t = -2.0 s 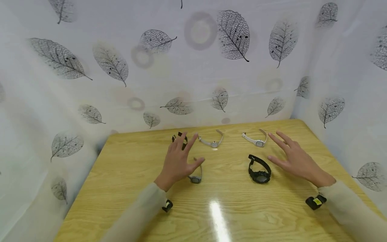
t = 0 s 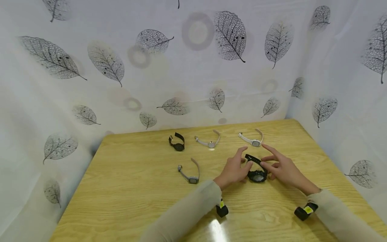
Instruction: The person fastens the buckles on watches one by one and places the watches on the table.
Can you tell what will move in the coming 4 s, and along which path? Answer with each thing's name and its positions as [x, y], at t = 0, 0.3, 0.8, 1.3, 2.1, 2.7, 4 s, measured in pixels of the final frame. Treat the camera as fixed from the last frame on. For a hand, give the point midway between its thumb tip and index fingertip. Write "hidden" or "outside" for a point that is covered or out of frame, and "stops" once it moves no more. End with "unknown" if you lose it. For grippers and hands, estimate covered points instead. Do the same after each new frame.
large black sports watch: [257, 175] [257, 175] [257, 175] [256, 174] [255, 168] [254, 167] [251, 166]
left hand: [251, 154] [250, 156] [251, 162] [250, 161] [249, 153] stops
right hand: [262, 154] [263, 155] [261, 162] [261, 160] [262, 151] stops

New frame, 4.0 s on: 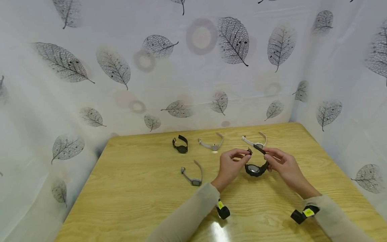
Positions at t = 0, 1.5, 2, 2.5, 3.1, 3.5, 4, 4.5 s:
right hand: [264, 154] [262, 155] [261, 156] [260, 157] [258, 158] stops

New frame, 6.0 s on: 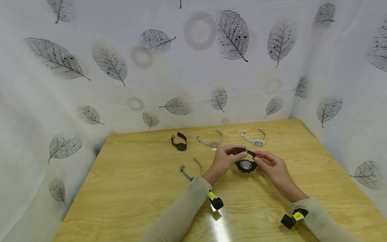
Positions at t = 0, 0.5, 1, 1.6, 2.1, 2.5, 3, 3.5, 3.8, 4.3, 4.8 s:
large black sports watch: [246, 165] [245, 164] [244, 164] [244, 162] [242, 162] stops
right hand: [255, 156] [252, 156] [250, 155] [251, 154] [251, 153] [244, 144] [238, 149] [248, 142] [254, 143] stops

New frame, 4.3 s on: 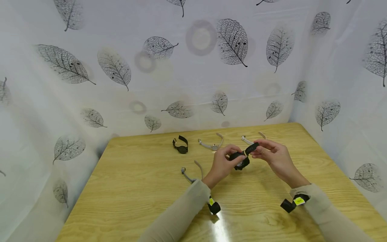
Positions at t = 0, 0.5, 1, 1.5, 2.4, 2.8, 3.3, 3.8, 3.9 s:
right hand: [256, 145] [255, 144] [255, 144] [256, 145] [250, 147] [248, 148] [248, 147] [248, 148] [247, 151]

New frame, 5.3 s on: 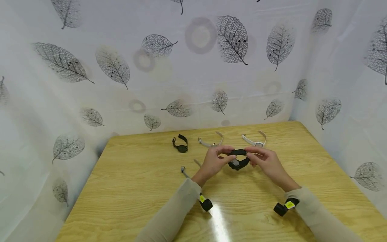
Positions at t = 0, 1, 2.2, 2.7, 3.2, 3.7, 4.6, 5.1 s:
large black sports watch: [238, 163] [237, 162] [240, 158] [242, 160] [244, 161] stops
right hand: [247, 153] [245, 150] [248, 151] [250, 153] [251, 156] [252, 157] stops

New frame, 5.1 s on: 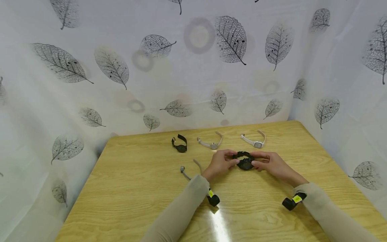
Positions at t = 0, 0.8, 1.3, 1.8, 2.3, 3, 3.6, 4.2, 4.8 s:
left hand: [239, 158] [239, 150] [243, 143] [250, 136] [251, 136] [251, 137] [251, 141] [251, 142] [249, 133]
right hand: [252, 158] [259, 152] [263, 146] [266, 139] [267, 134] [262, 136] [262, 138] [261, 138] [261, 132]

